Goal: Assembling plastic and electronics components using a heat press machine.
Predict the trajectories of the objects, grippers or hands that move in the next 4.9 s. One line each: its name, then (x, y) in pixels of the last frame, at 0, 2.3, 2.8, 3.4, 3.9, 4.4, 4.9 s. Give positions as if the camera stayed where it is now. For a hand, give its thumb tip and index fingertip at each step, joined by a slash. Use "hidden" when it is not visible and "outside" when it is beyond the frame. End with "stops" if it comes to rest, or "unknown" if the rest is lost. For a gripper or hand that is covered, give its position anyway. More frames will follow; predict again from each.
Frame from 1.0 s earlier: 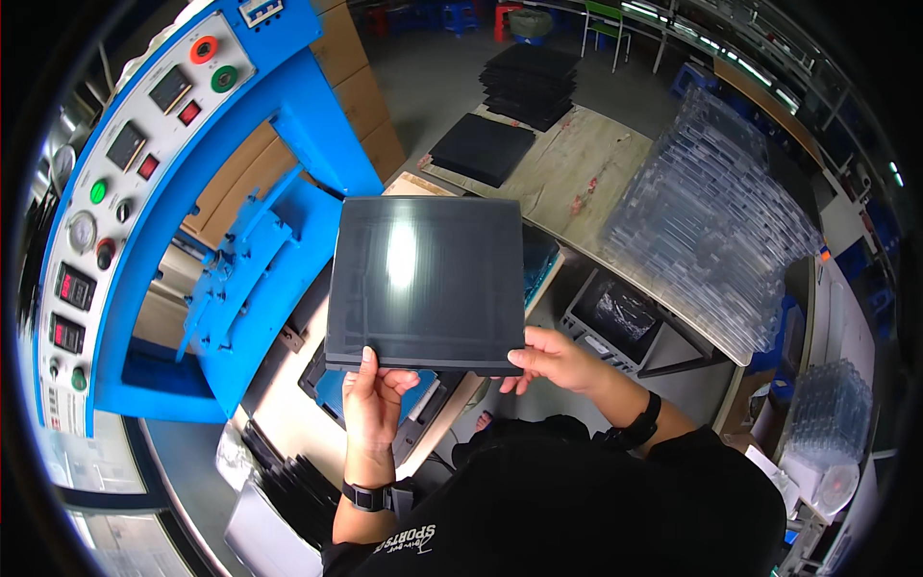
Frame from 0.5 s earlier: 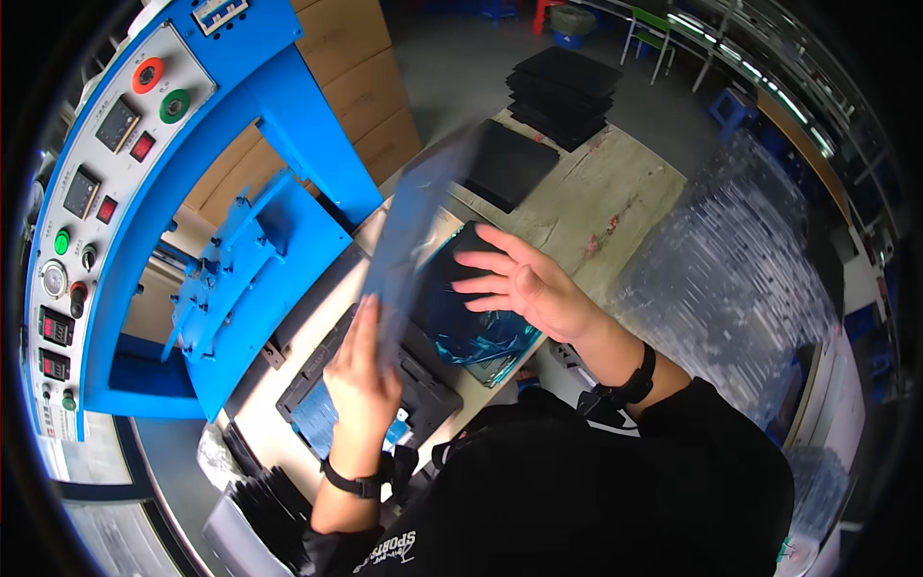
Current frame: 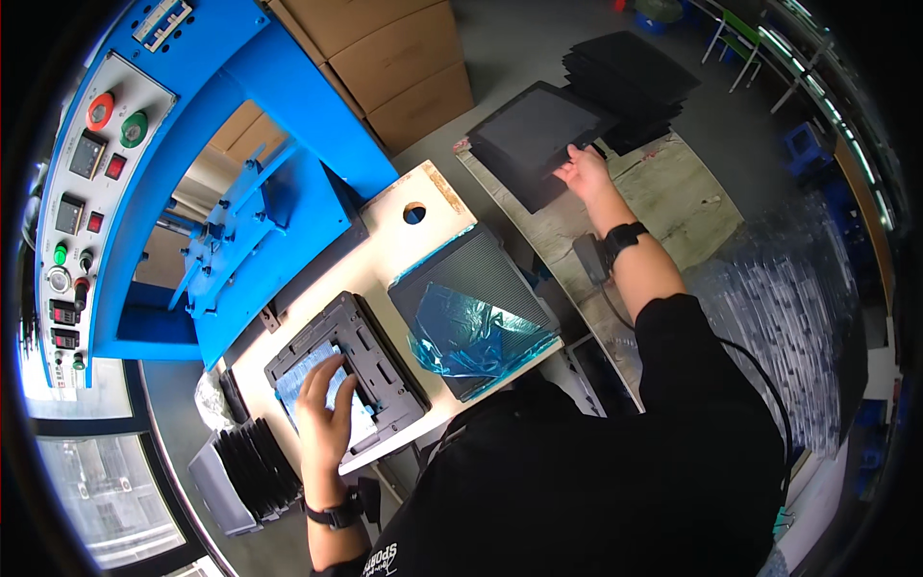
black framed plastic panel: (537, 137) (542, 178) stops
black ribbed sheet: (326, 397) (539, 551) outside outside outside outside outside
blue protective film with tabs: (320, 392) (543, 435) (598, 501) (583, 497) (575, 499) (563, 497) (561, 511)
left hand: (351, 385)/(340, 364) (492, 455)/(487, 448) (602, 527)/(590, 523) (590, 535)/(571, 526) (586, 531)/(575, 525) (570, 506)/(543, 507) (552, 560)/(539, 561)
right hand: (565, 145)/(564, 139) (581, 530)/(575, 515) outside/(614, 576) outside/(610, 565) (639, 559)/(641, 547) (631, 560)/(633, 557) (628, 569)/(638, 566)

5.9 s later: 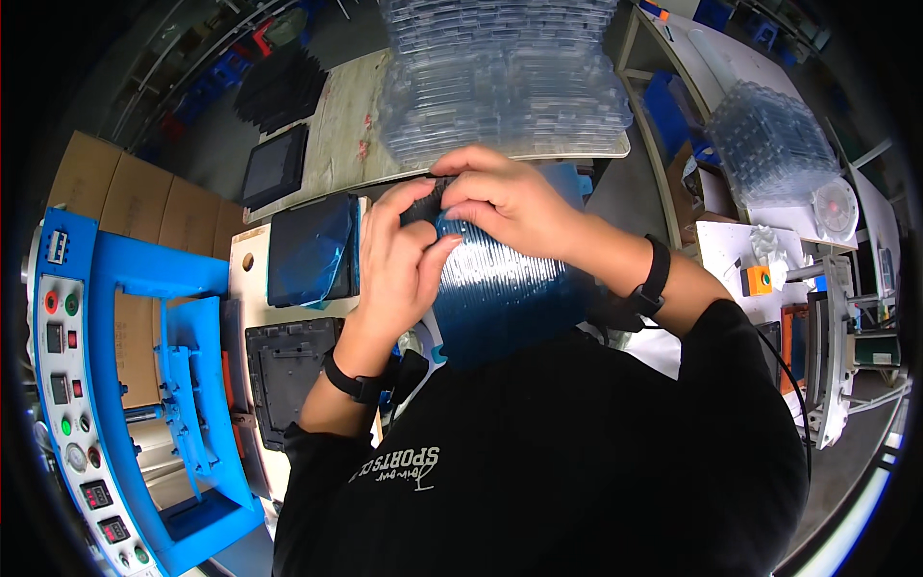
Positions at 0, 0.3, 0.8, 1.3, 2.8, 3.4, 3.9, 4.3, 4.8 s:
black ribbed sheet: (498, 267) (506, 275) (520, 268) (535, 255) (519, 210) (512, 241) (490, 238) (529, 305) (339, 356)
blue protective film with tabs: (505, 274) (517, 287) (529, 278) (551, 268) (555, 263) (601, 201) (570, 239) (562, 255) (525, 179)
left hand: (459, 241)/(438, 227) (442, 256)/(463, 197) (471, 244)/(497, 213) (477, 263)/(519, 230) (490, 262)/(534, 226) (472, 139)/(508, 135) (553, 168)/(577, 170) (516, 156)/(565, 152) (262, 282)/(303, 236)
right hand: (461, 218)/(453, 205) (480, 249)/(480, 240) (510, 209)/(509, 198) (563, 203)/(558, 186) (573, 195)/(552, 239) (593, 201)/(560, 214) (546, 262)/(545, 262) (570, 247)/(579, 253) (555, 163)/(551, 171)

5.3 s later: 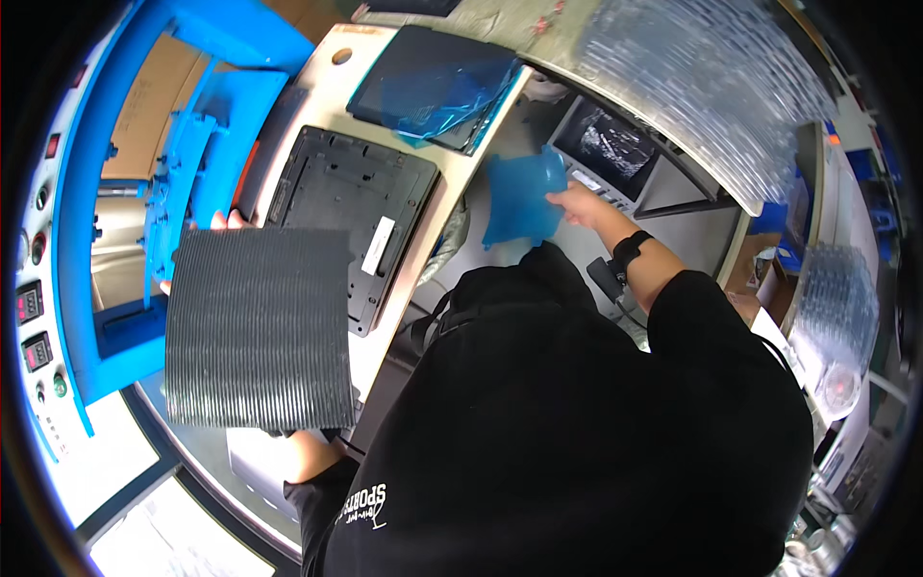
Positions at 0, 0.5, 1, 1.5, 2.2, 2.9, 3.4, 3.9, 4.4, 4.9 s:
black ribbed sheet: (260, 327) (263, 374) (292, 432) (306, 488) (292, 232) (321, 225) (284, 222) (320, 215) (333, 218) (333, 218)
left hand: (202, 184)/(244, 133) (174, 376)/(195, 313) (206, 433)/(219, 372) (214, 495)/(215, 436) (230, 292)/(215, 287) (343, 282)/(323, 266) (247, 285)/(238, 247) (355, 261)/(326, 248) (363, 270)/(335, 258) (316, 252)/(309, 255)
right hand: (543, 194)/(545, 195) (457, 204)/(458, 210) (444, 229)/(444, 232) (441, 250)/(437, 246) (361, 191)/(354, 180) (377, 202)/(365, 195) (292, 155)/(261, 146) (376, 191)/(372, 158) (382, 210)/(375, 200) (391, 167)/(390, 158)

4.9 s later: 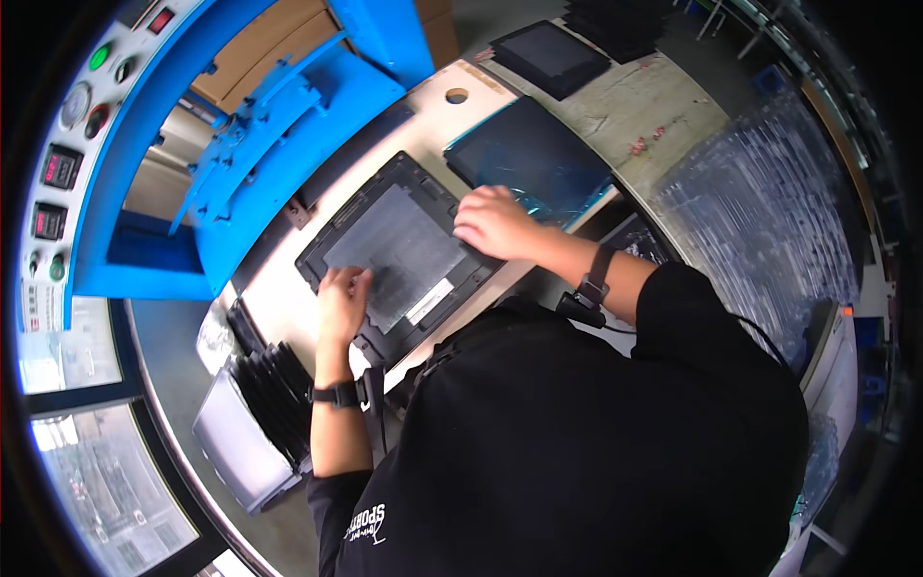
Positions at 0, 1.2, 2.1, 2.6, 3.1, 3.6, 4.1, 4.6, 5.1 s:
crumpled blue film: (522, 188) (622, 261) hidden hidden hidden hidden hidden hidden hidden
black plastic cover panel: (528, 159) (528, 159) (528, 159) (528, 159) (533, 161) (567, 102) (332, 157) (347, 211) (376, 252)
thin blue protective film: hidden hidden hidden hidden hidden hidden hidden (336, 235) (370, 279)
left hand: (365, 275)/(356, 273) (347, 305)/(346, 303) (310, 338)/(317, 342) (337, 279)/(345, 284) (360, 291)/(365, 293) (422, 231)/(425, 216) (306, 238)/(296, 218) (356, 281)/(342, 273) (387, 329)/(368, 301)
right hand: (467, 230)/(468, 221) (626, 272)/(623, 262) (479, 294)/(480, 284) (558, 222)/(571, 213) (521, 233)/(530, 204) (604, 97)/(598, 77) (422, 192)/(389, 129) (414, 202)/(376, 192) (441, 255)/(407, 253)

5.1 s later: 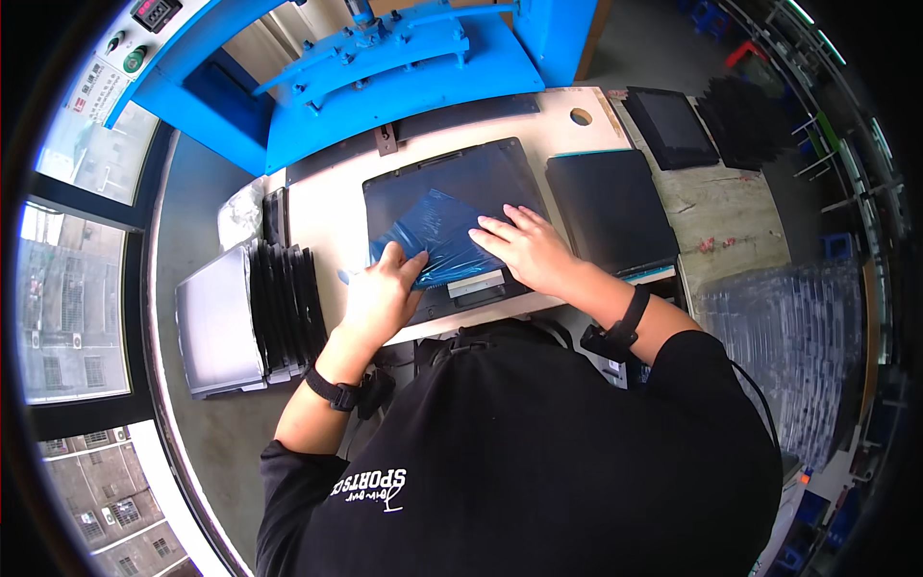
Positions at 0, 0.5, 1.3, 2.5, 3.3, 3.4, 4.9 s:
black plastic cover panel: (450, 216) (453, 227) (456, 218) (457, 215) (450, 222) (450, 221) (458, 237)
thin blue protective film: (433, 238) (311, 288) hidden hidden hidden hidden hidden
left hand: (425, 291)/(421, 256) (286, 267)/(278, 258) unknown
right hand: (505, 249)/(476, 232) (511, 261)/(488, 244) (520, 251)/(495, 225) (523, 258)/(496, 229) (499, 286)/(485, 247) (498, 289)/(485, 249) (453, 210)/(455, 170)

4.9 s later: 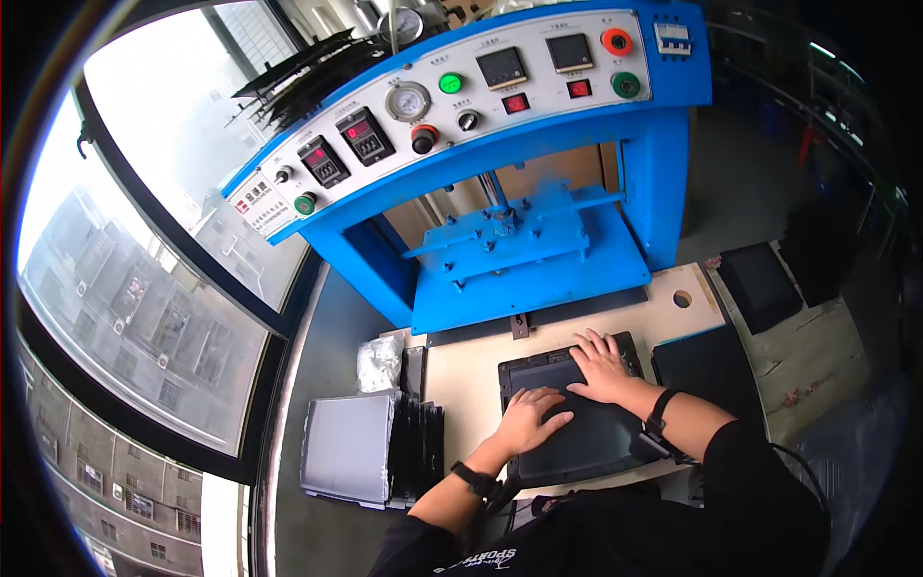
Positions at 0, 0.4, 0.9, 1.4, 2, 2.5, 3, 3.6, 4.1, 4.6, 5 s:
black plastic cover panel: (574, 415) (568, 399) (373, 418) (340, 454) (368, 457) hidden hidden hidden hidden hidden hidden
left hand: (567, 421)/(558, 395) (524, 450)/(528, 440) (364, 444)/(380, 436) (325, 486)/(334, 497) (337, 457)/(347, 463) (624, 513)/(614, 508) (733, 569)/(735, 560) outside outside outside outside
right hand: (572, 391)/(577, 354) (565, 353)/(571, 324) (482, 437)/(457, 412) (492, 457)/(488, 447) (581, 498)/(588, 489) outside outside outside outside outside outside

